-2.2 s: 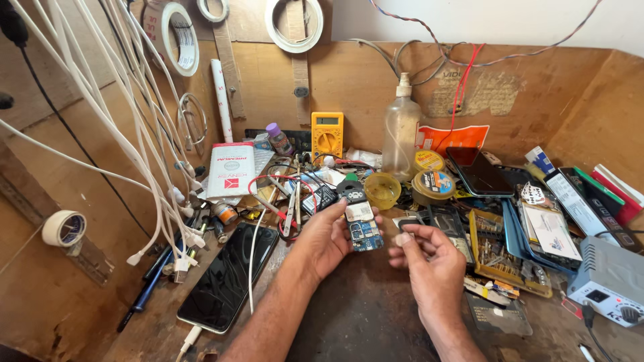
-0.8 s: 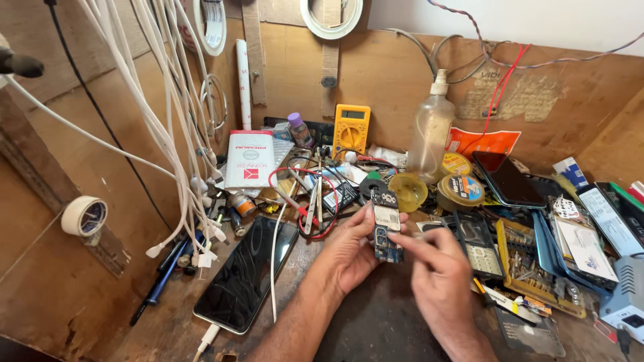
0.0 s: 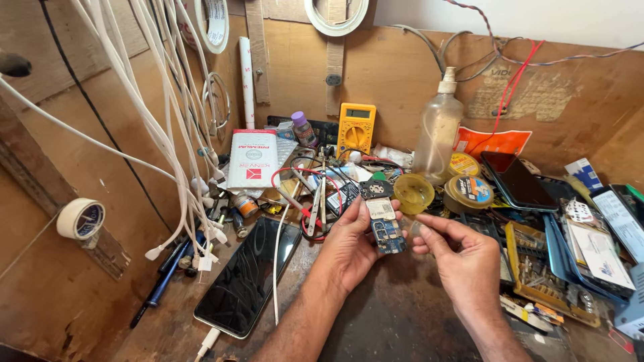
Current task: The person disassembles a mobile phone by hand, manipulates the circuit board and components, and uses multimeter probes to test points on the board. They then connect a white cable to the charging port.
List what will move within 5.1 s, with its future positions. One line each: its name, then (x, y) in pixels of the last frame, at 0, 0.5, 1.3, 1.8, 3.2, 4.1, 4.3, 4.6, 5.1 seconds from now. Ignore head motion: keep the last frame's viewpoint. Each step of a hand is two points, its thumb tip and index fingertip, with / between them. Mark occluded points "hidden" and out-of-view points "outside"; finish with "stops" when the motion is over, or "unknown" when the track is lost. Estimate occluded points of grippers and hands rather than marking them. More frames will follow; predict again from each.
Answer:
phone circuit board: (382, 218) (384, 217) (388, 219) (389, 219) (394, 221) stops
small metal shield cover: (416, 229) (402, 223) (410, 228) (403, 227) (390, 235) stops
left hand: (364, 202)/(378, 191) (366, 204)/(381, 197) (373, 204)/(393, 200) (372, 202)/(391, 202) (379, 205)/(396, 203) stops
right hand: (423, 230)/(420, 215) (408, 225)/(407, 209) (422, 229)/(418, 214) (412, 228)/(406, 212) (395, 232)/(393, 224) stops

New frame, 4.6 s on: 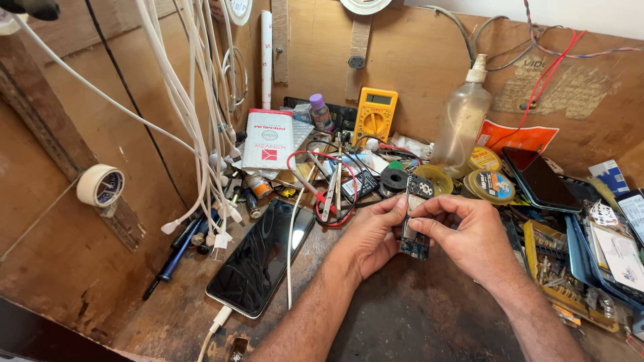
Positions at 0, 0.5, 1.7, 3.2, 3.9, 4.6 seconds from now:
phone circuit board: (418, 216) (417, 216) (401, 207) (396, 207) (401, 203) (404, 206)
left hand: (403, 198)/(421, 199) (402, 199)/(418, 198) (395, 195)/(400, 193) (399, 202)/(386, 189) (408, 208)/(392, 192) (414, 210)/(392, 190)
right hand: (414, 224)/(413, 216) (413, 225)/(415, 217) (416, 232)/(422, 219) (415, 233)/(425, 215) (421, 230)/(437, 211) (428, 233)/(432, 224)

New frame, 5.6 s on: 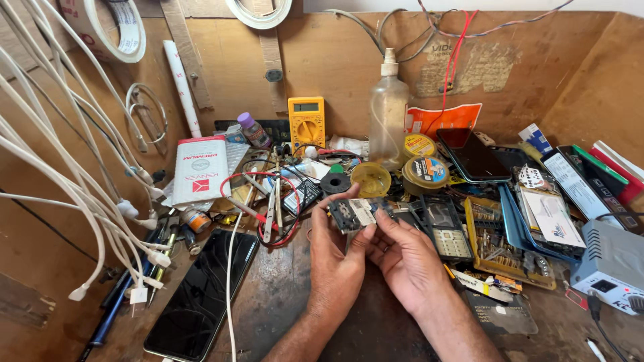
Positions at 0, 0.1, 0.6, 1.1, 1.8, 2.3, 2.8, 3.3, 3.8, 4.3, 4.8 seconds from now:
phone circuit board: (360, 213) (368, 214) (352, 243) (354, 250) (352, 254) (351, 254) (351, 239) (361, 241) (356, 239) (346, 228) (344, 227)
small metal shield cover: hidden hidden hidden (364, 235) (361, 237) (360, 236) (351, 219) hidden hidden hidden hidden
left hand: (372, 225)/(348, 195) (383, 234)/(357, 199) (353, 228)/(355, 221) (355, 231)/(357, 226) (350, 229)/(352, 225) (351, 229)/(354, 227) (341, 222)/(345, 213) (332, 207)/(349, 204) (331, 212)/(340, 201) (335, 217)/(341, 199) (339, 218)/(347, 203)
right hand: (387, 215)/(378, 215) (389, 214)/(384, 214) (366, 232)/(363, 220) (373, 230)/(369, 223) (368, 233)/(364, 223) (369, 234)/(365, 222) (365, 232)/(365, 221) (371, 231)/(369, 222) (369, 232)/(367, 223) (349, 237)/(346, 211) (348, 243)/(345, 213)

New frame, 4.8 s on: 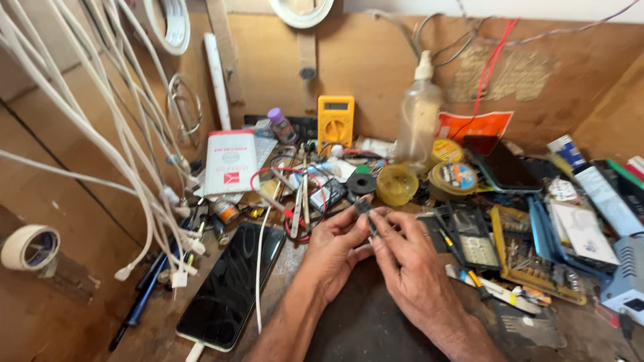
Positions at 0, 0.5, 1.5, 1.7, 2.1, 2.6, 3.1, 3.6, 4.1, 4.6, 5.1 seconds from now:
phone circuit board: (371, 226) (375, 234) (381, 233) (382, 233) (384, 238) (390, 243) (391, 245) (385, 237) stops
left hand: (366, 218)/(374, 203) (361, 217)/(368, 198) (365, 219)/(371, 203) (367, 220)/(373, 203) (365, 216)/(376, 202) (375, 226)/(381, 204) (376, 227)/(384, 205) (366, 217)/(374, 199) stops
right hand: (376, 243)/(374, 213) (382, 241)/(380, 211) (377, 243)/(381, 210) (377, 244)/(380, 211) (399, 228)/(392, 218) (388, 229)/(389, 215) (393, 229)/(396, 218) (413, 251)/(410, 246) (411, 265)/(413, 254) (388, 220)/(388, 208) (382, 220)/(382, 208)

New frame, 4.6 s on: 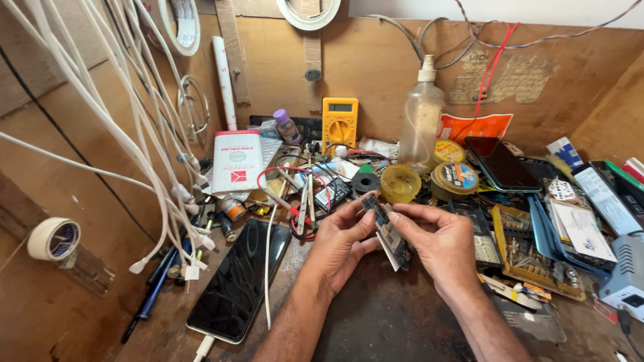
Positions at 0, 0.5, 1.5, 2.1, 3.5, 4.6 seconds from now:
left hand: (371, 214)/(375, 195) (372, 216)/(376, 196) (372, 216)/(379, 205) stops
right hand: (395, 217)/(395, 206) (389, 217)/(389, 205) (394, 229)/(388, 213) (407, 239)/(385, 220) (409, 244)/(394, 222) (404, 243)/(393, 216)

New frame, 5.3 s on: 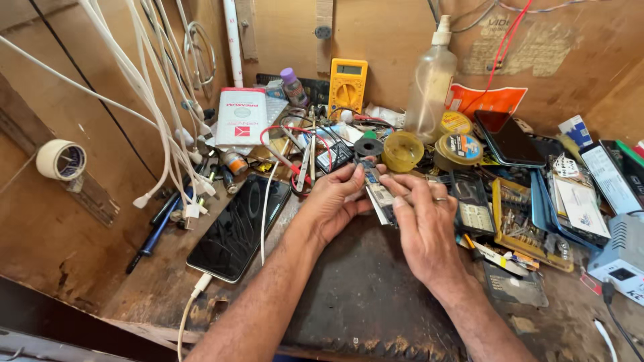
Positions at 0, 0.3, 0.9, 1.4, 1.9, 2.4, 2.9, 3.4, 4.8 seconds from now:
right hand: (399, 201)/(388, 179) (401, 198)/(393, 171) (388, 200)/(384, 168) (401, 200)/(387, 174) (410, 195)/(394, 178) (407, 197)/(396, 172) (398, 201)/(392, 172) (392, 202)/(388, 173) (396, 197)/(397, 161)

